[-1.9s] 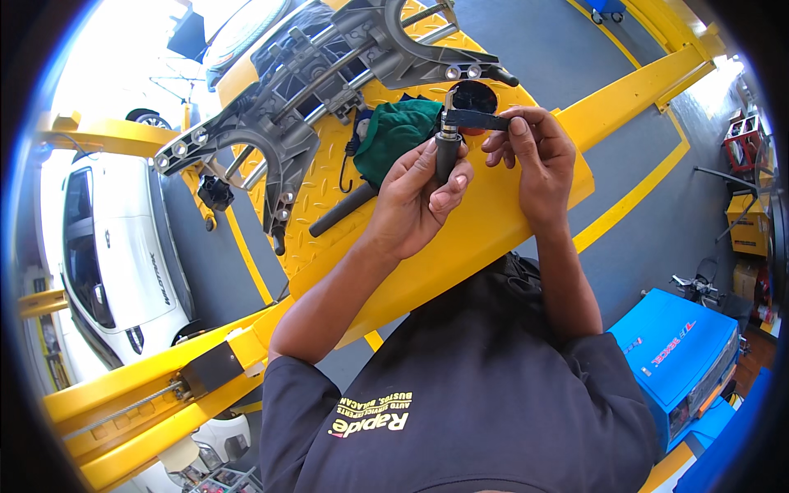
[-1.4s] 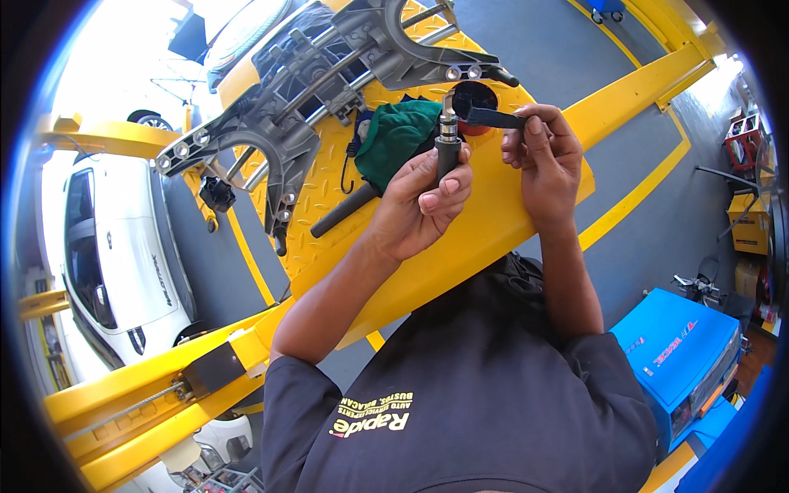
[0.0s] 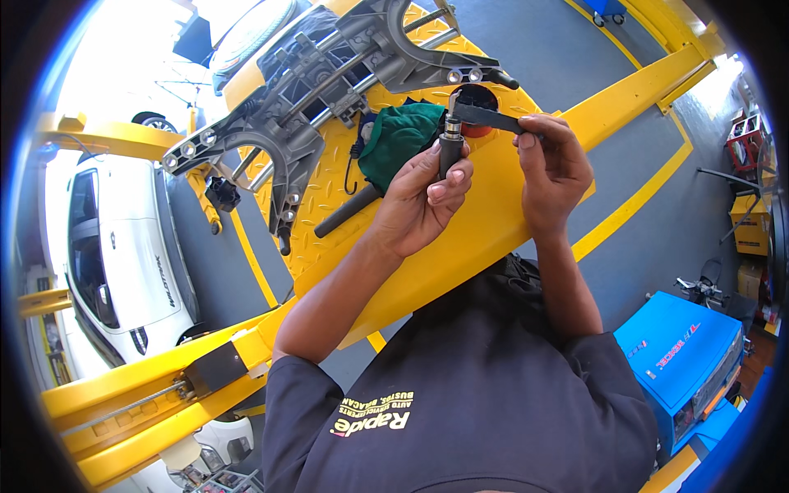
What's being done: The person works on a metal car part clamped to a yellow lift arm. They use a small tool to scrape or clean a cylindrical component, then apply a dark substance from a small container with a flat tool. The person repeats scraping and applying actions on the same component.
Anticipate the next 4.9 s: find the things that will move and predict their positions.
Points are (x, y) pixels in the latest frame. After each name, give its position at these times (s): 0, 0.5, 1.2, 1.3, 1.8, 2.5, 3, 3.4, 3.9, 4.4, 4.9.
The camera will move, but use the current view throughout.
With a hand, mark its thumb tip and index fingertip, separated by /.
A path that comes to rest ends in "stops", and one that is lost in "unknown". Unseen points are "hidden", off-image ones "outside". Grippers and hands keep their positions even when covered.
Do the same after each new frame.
black cylindrical pin with metal tip: (450, 141) (446, 138) (450, 135) (452, 134) (439, 129) (431, 130) (403, 119) (396, 119) (400, 119) (400, 116) (363, 103)
flat black applicator strip: (488, 118) (484, 116) (479, 119) (491, 114) (490, 120) (500, 114) (488, 93) (476, 81) (473, 80) hidden hidden
left hand: (429, 141)/(463, 143) (423, 136)/(458, 139) (426, 138)/(455, 136) (430, 141)/(448, 137) (437, 145)/(425, 136) (439, 148)/(411, 141) (410, 130)/(384, 110) (409, 127)/(378, 108) (411, 128)/(379, 108) (407, 126)/(385, 105) (363, 128)/(334, 105)
right hand: (519, 137)/(521, 121) (516, 133)/(518, 119) (522, 134)/(521, 117) (524, 135)/(524, 119) (528, 145)/(528, 132) (538, 134)/(535, 119) (503, 92)/(497, 77) (504, 80)/(494, 64) (492, 80)/(481, 70) (496, 70)/(481, 55) (387, 138)/(386, 105)

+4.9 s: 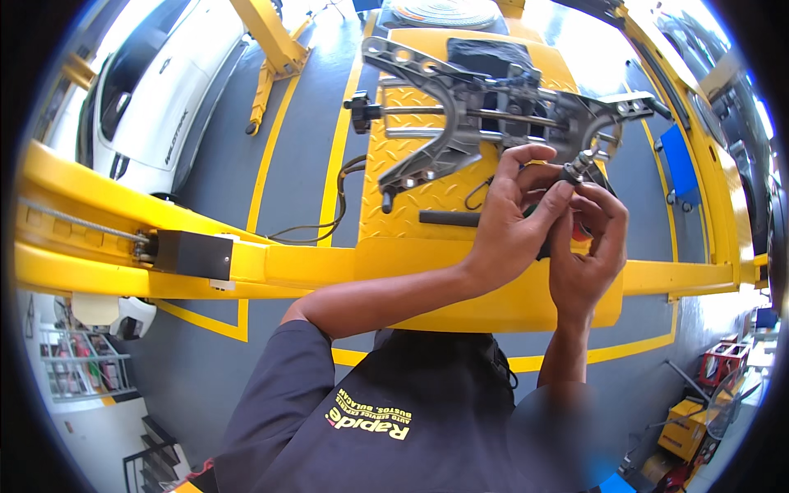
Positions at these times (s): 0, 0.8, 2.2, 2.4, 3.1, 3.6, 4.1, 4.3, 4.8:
black cylindrical pin with metal tip: (572, 173) (410, 79) (379, 51) (379, 48) (379, 46) (392, 47) stops
left hand: (566, 190)/(550, 153) (396, 85)/(419, 81) (400, 78)/(399, 36) (395, 71)/(395, 33) (389, 64)/(392, 25) (391, 64)/(397, 28) (393, 64)/(399, 27) (397, 67)/(405, 31) (402, 70)/(403, 35)
right hand: (563, 205)/(583, 187) (410, 104)/(422, 88) (388, 64)/(381, 40) (382, 57)/(384, 37) (376, 51)/(393, 40) (387, 55)/(400, 38) stops

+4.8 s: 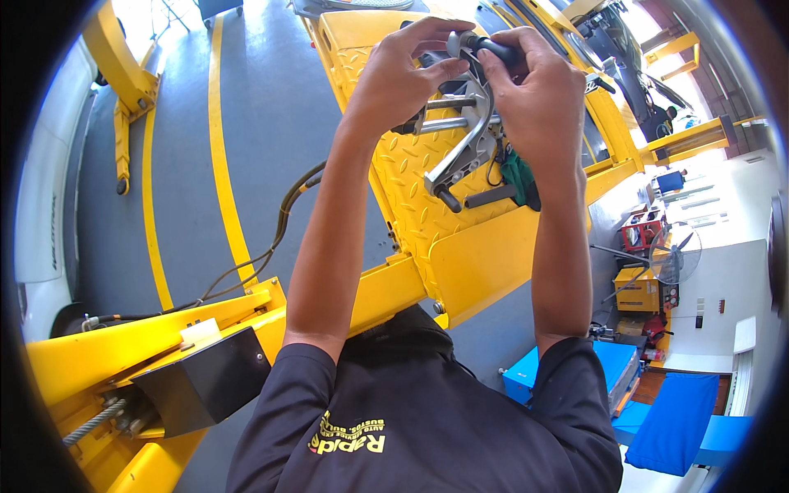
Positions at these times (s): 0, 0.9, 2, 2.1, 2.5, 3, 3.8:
black cylindrical pin with metal tip: (489, 48) (486, 47) (470, 48) (466, 45) (474, 49) stops
left hand: (469, 67)/(469, 30) (463, 68)/(463, 29) (457, 63)/(450, 25) (453, 63)/(451, 25) (459, 67)/(456, 31) stops
right hand: (484, 53)/(495, 43) (480, 52)/(488, 36) (469, 52)/(482, 45) (465, 50)/(478, 46) (472, 51)/(483, 46) stops

